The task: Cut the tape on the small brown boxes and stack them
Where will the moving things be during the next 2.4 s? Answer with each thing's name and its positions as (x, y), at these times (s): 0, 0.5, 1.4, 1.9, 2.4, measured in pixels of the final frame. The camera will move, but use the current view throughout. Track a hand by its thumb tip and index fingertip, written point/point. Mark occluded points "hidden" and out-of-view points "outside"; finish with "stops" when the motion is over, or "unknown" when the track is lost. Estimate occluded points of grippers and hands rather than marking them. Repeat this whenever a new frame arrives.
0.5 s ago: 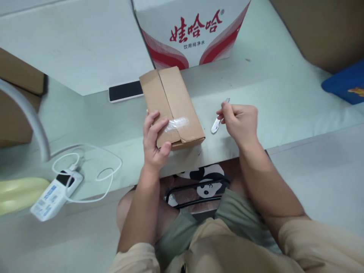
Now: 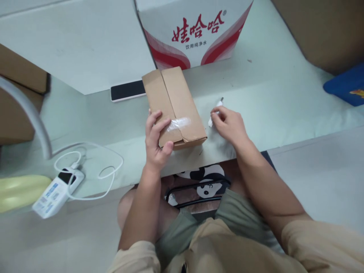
white utility knife: (216, 113) (213, 121) (202, 153) (196, 157) (243, 134)

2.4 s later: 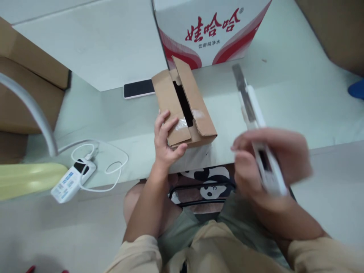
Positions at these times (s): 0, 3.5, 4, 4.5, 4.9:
small brown cardboard box: (184, 106) (194, 107) (215, 115) outside hidden
white utility knife: (259, 133) hidden hidden (225, 109) (225, 109)
left hand: (186, 147)/(177, 120) (151, 122)/(149, 115) (143, 122)/(148, 116) (148, 119)/(152, 115) (154, 124)/(149, 123)
right hand: (225, 144)/(233, 125) (257, 90)/(220, 105) (260, 104)/(253, 105) (353, 59)/outside (248, 95)/(251, 91)

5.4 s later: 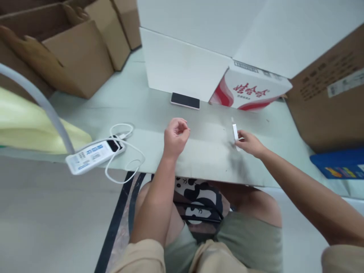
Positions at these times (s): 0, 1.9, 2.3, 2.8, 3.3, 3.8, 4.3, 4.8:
small brown cardboard box: (71, 57) (236, 132) (266, 140) (263, 159) (256, 161) (218, 140) (269, 131) (319, 157)
white utility knife: (235, 133) hidden (281, 149) (289, 164) (282, 159) (276, 154) (297, 169) (305, 167)
left hand: (188, 131)/(185, 131) (204, 120)/(209, 119) (214, 130)/(219, 133) (223, 139)/(210, 127) (219, 141)/(209, 135) (195, 129)/(194, 127) (212, 136)/(217, 144) (239, 149)/(231, 142)

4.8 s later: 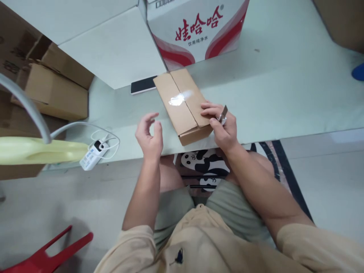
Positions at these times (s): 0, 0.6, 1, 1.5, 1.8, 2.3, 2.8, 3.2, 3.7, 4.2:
small brown cardboard box: (183, 105) (190, 111) (204, 108) (201, 108) (199, 108) (200, 108) (200, 106) (204, 109) (187, 113) (175, 100)
white utility knife: (222, 117) (244, 80) (276, 74) (247, 94) (241, 101) (238, 111) (233, 124) (280, 131) (249, 98) (220, 111)
left hand: (161, 121)/(161, 116) (198, 134)/(201, 114) (217, 135)/(219, 114) (208, 139)/(216, 119) (208, 139)/(216, 119) (208, 138)/(215, 120) (208, 140)/(214, 122) (202, 141)/(208, 125) (180, 147)/(164, 130) (159, 140)/(154, 126)
right hand: (210, 119)/(200, 116) (238, 85)/(239, 83) (248, 81)/(251, 73) (213, 91)/(213, 97) (212, 95)/(213, 103) (210, 102)/(216, 110) (214, 110)/(218, 120) (259, 106)/(243, 113) (239, 87)/(237, 82) (200, 118)/(211, 102)

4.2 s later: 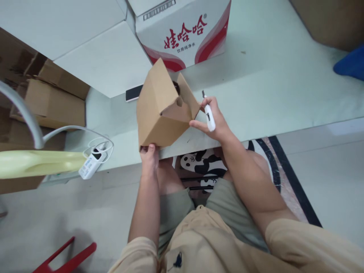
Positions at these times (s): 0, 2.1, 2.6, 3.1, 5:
small brown cardboard box: (165, 106) (166, 136) (164, 110) (190, 115) hidden
white utility knife: (209, 114) (225, 112) (222, 109) (225, 108) (191, 118)
right hand: (189, 122)/(200, 105) (209, 104)/(212, 106) (205, 105)/(213, 104) (214, 114)/(219, 104) unknown

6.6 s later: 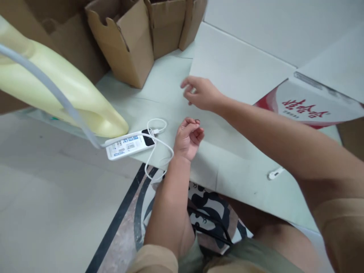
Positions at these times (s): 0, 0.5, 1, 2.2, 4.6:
small brown cardboard box: (122, 42) (163, 73) (204, 104) (255, 147) (259, 134)
left hand: (201, 125)/(191, 123) (190, 122)/(184, 122) (170, 123)/(163, 119) (274, 136)/(260, 127) (247, 139)/(240, 151)

